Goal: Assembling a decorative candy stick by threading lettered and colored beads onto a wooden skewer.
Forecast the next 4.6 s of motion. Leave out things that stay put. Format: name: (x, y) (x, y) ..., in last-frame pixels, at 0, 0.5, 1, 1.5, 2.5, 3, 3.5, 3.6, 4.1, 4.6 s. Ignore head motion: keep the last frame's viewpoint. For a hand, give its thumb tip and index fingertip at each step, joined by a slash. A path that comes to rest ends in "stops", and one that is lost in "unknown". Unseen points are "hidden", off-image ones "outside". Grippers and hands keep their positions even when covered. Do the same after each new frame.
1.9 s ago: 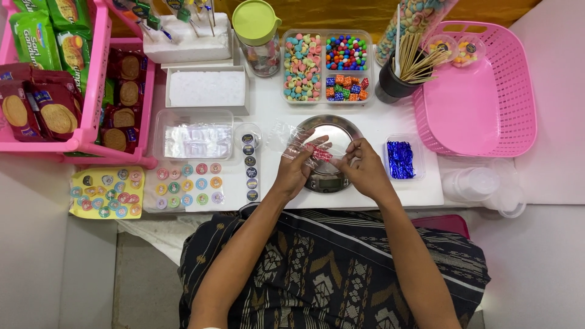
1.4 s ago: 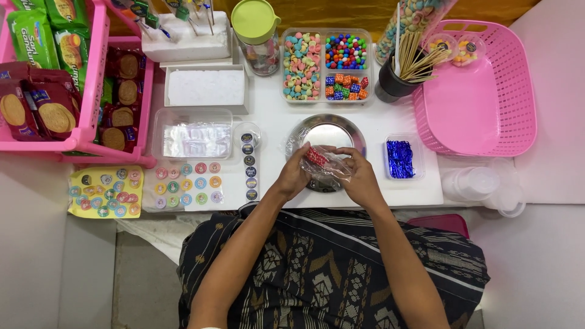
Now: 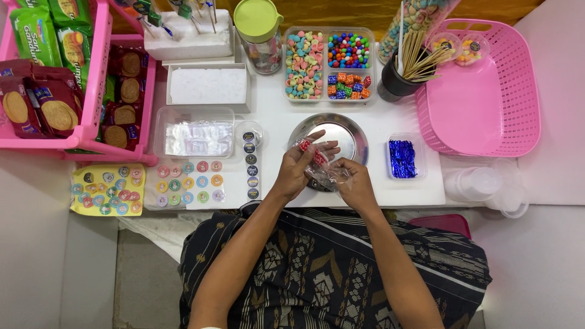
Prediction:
wooden skewer with red dice beads: (319, 159) (319, 158) (320, 159) (319, 159) (317, 159) (320, 161) (321, 161) (322, 163) (326, 166) (334, 159)
clear plastic wrapper bag: (322, 163) (322, 163) (322, 163) (320, 163) (319, 164) (319, 168) (322, 171) (322, 173) (326, 178) (333, 169)
left hand: (312, 146)/(322, 131) (310, 145)/(321, 131) (312, 147)/(323, 131) (313, 147)/(324, 133) (316, 145)/(322, 131) (323, 149)/(331, 137) (334, 149)/(345, 164) (334, 152)/(346, 163) (335, 162)/(348, 172) (336, 163)/(340, 170)
right hand: (323, 172)/(325, 170) (324, 171)/(325, 173) (324, 171)/(325, 178) (321, 169)/(320, 175) (339, 160)/(331, 164) (324, 168)/(326, 164) (325, 166)/(321, 165) (326, 168)/(325, 172) (339, 152)/(331, 143) (336, 138)/(333, 138)

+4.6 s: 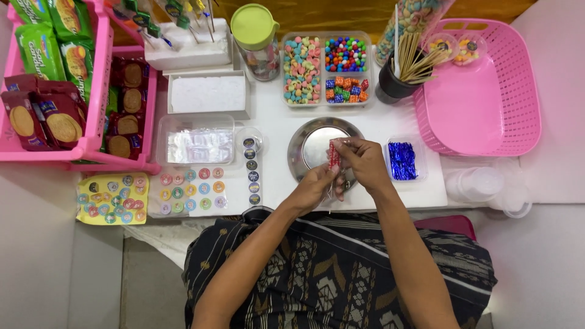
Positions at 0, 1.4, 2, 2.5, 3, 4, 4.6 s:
wooden skewer with red dice beads: (334, 163) (324, 148) (329, 146) (321, 145) (327, 143) (320, 146) (319, 145)
clear plastic wrapper bag: (333, 172) (323, 158) (328, 158) (322, 156) stops
left hand: (336, 166)/(341, 173) (323, 155)/(331, 160) (323, 153)/(337, 162) (320, 152)/(324, 163) (330, 151)/(335, 156) (327, 153)/(328, 149) (323, 151)/(322, 151)
right hand: (335, 142)/(332, 141) (327, 138)/(322, 141) (322, 142)/(328, 154) (321, 152)/(316, 153) (321, 143)/(321, 152) (321, 146)/(313, 147) (325, 145)/(325, 140)

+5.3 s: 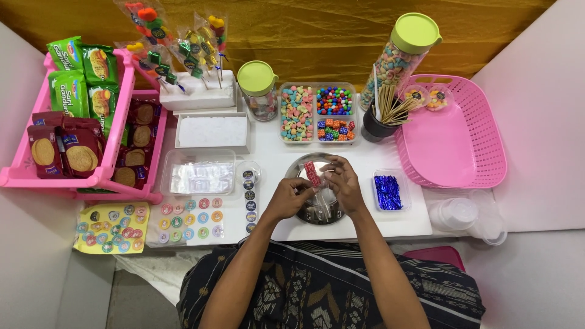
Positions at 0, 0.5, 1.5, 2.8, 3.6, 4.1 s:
left hand: (316, 190)/(317, 188) (320, 202)/(321, 200) (316, 192)/(318, 190) (314, 189)/(315, 190) (322, 203)/(324, 200) (319, 198)/(318, 200)
right hand: (327, 172)/(329, 158) (317, 177)/(317, 173) (330, 169)/(327, 164) (320, 191)/(317, 187) (324, 201)/(332, 181) (323, 197)/(336, 187)

